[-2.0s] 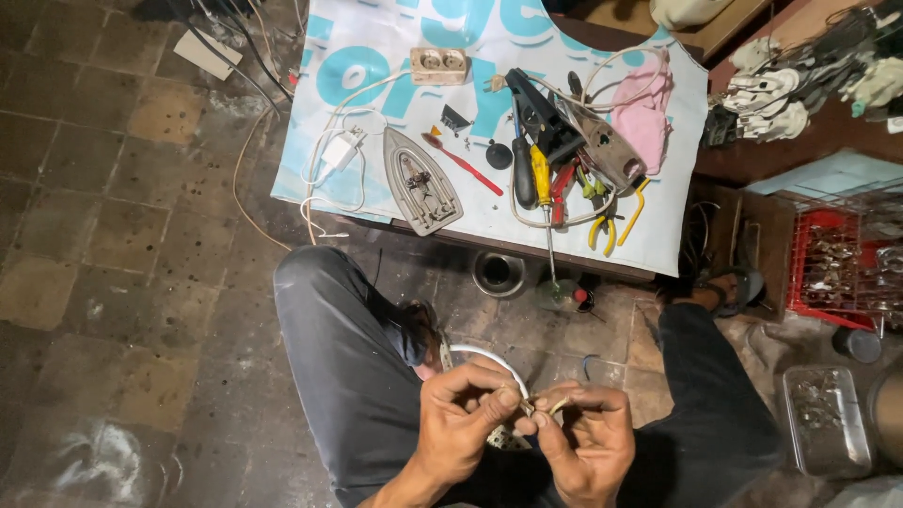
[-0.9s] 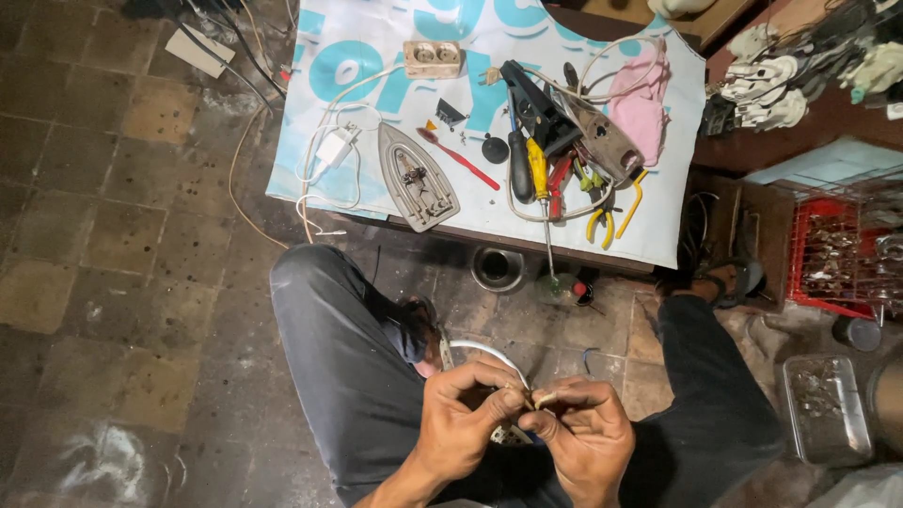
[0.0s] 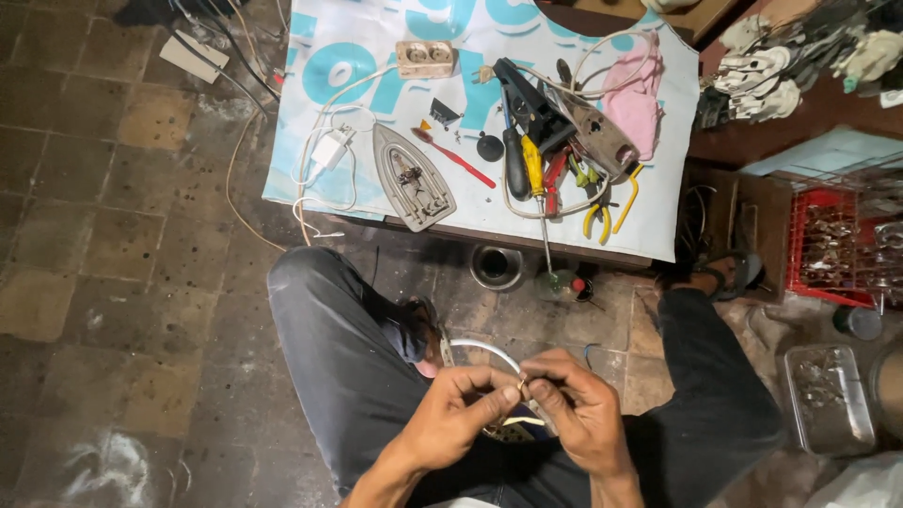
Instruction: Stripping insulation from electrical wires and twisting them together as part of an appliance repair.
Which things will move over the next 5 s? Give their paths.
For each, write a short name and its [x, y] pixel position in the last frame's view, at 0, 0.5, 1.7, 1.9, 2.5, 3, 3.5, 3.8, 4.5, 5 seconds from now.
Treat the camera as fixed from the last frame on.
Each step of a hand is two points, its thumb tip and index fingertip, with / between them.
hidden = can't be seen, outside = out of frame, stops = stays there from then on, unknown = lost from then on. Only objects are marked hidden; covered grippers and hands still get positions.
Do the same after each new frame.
short cream insulated wire: [516, 419] [507, 405] [501, 421] [500, 421] [488, 424] [477, 385] [493, 402] [482, 381] [452, 338] [453, 308]
yellow-handled pliers: [598, 213] [598, 213] [598, 213] [598, 213] [598, 213] [598, 213] [598, 213] [598, 213] [604, 204] [617, 222]
left hand: [511, 397]/[520, 403] [504, 402]/[500, 411] [500, 401]/[507, 411] [496, 404]/[493, 415] [496, 401]/[500, 409] [497, 390]/[490, 403] [501, 383]/[501, 391] [487, 377]/[492, 379] [449, 314]/[455, 301] [440, 292]/[445, 280]
right hand: [532, 389]/[521, 372] [523, 395]/[523, 395] [527, 400]/[529, 396] [525, 397]/[533, 401] [520, 398]/[522, 395] [518, 392]/[527, 398] [522, 391]/[520, 384] [516, 375]/[518, 374] [594, 225]/[606, 228] [626, 238]/[619, 226]

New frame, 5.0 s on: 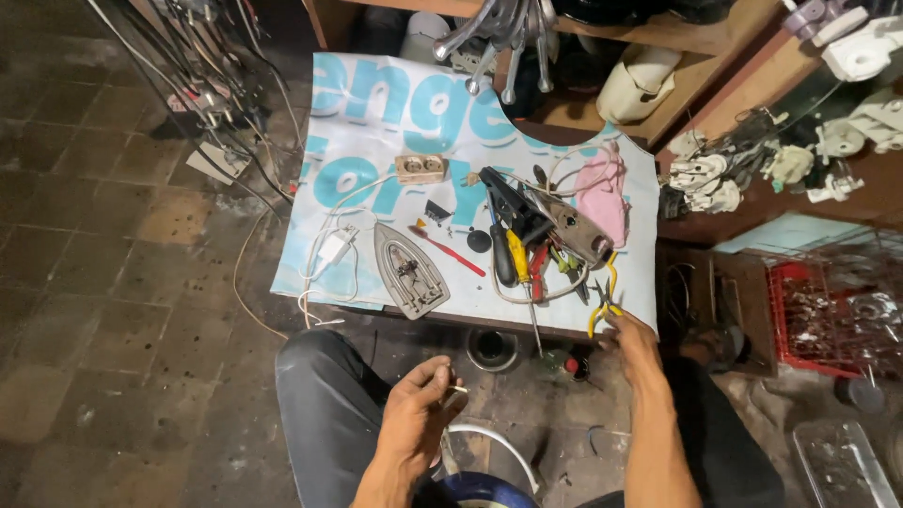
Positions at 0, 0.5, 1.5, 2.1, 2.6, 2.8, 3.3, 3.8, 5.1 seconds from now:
short cream insulated wire: [456, 388] [505, 425] [487, 420] [488, 423] [492, 434] [494, 437] [498, 441] [499, 457] [518, 463]
yellow-handled pliers: [604, 306] [572, 388] [551, 463] [553, 461] [557, 466] [561, 474] [566, 472] [564, 483] [568, 483]
left hand: [444, 373]/[448, 362] [495, 404]/[501, 394] [511, 425]/[505, 413] [513, 426]/[505, 417] [523, 440]/[511, 433] [523, 442]/[511, 436] [528, 449]/[522, 434] [532, 457]/[498, 471] [534, 468]/[506, 484]
right hand: [615, 320]/[609, 309] [601, 386]/[571, 343] [541, 480]/[528, 448] [543, 474]/[538, 437] [550, 466]/[552, 432] [550, 470]/[549, 432] [553, 481]/[541, 452] [549, 488]/[549, 465] [552, 462]/[565, 436]

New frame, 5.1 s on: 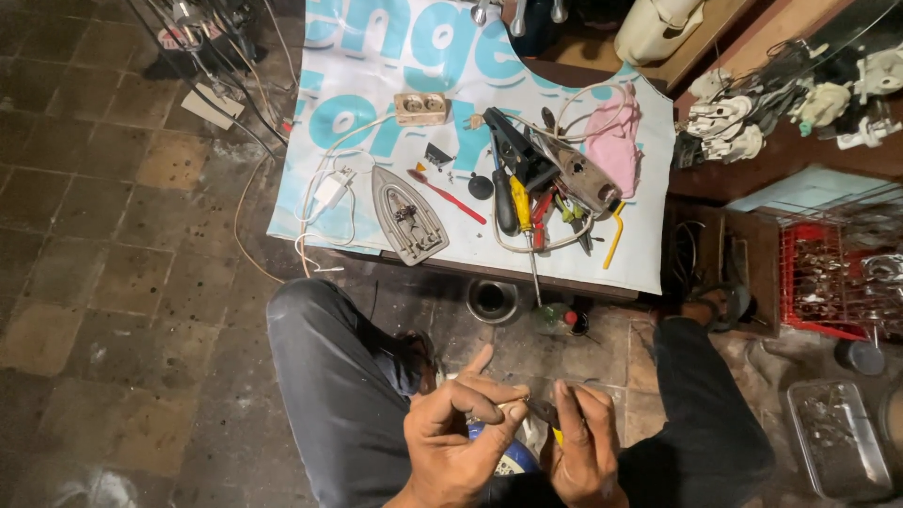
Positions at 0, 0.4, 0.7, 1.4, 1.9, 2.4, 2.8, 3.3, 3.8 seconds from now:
left hand: [519, 413]/[489, 428] [524, 423]/[491, 439] [526, 428]/[487, 441] [520, 422]/[479, 446] [518, 422]/[474, 448] [522, 428]/[473, 451] [525, 424]/[481, 442] [526, 423]/[484, 449] [514, 404]/[476, 432]
right hand: [540, 409]/[554, 383] [529, 419]/[548, 396] [531, 422]/[549, 397] [537, 427]/[545, 389] [530, 429]/[534, 393] [534, 432]/[534, 402] [554, 442]/[544, 390] [537, 420]/[554, 394] [543, 416]/[550, 386]

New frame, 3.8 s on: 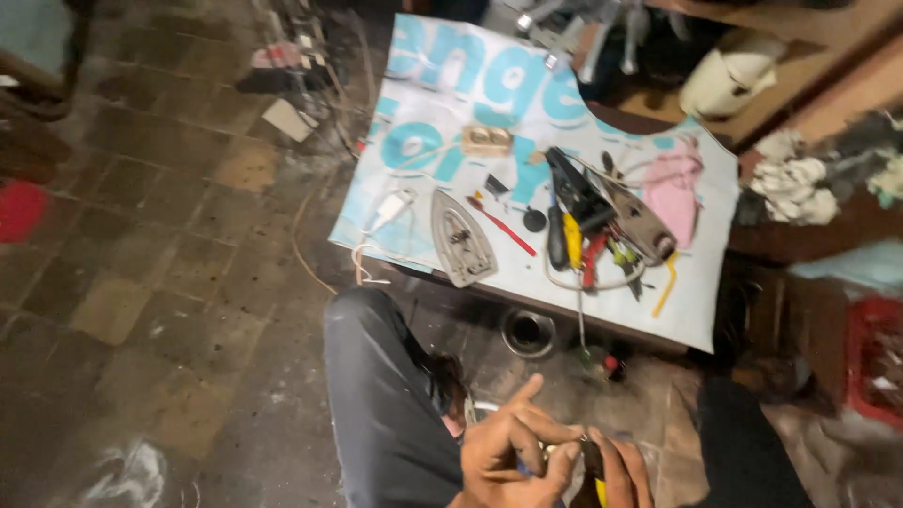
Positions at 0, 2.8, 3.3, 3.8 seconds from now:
short cream insulated wire: [550, 450] [489, 316] [434, 260] [428, 238]
yellow-handled pliers: [597, 480] [634, 273] stops
left hand: [563, 447]/[524, 469] [478, 326]/[476, 318] [424, 263]/[426, 258] [416, 240]/[416, 234]

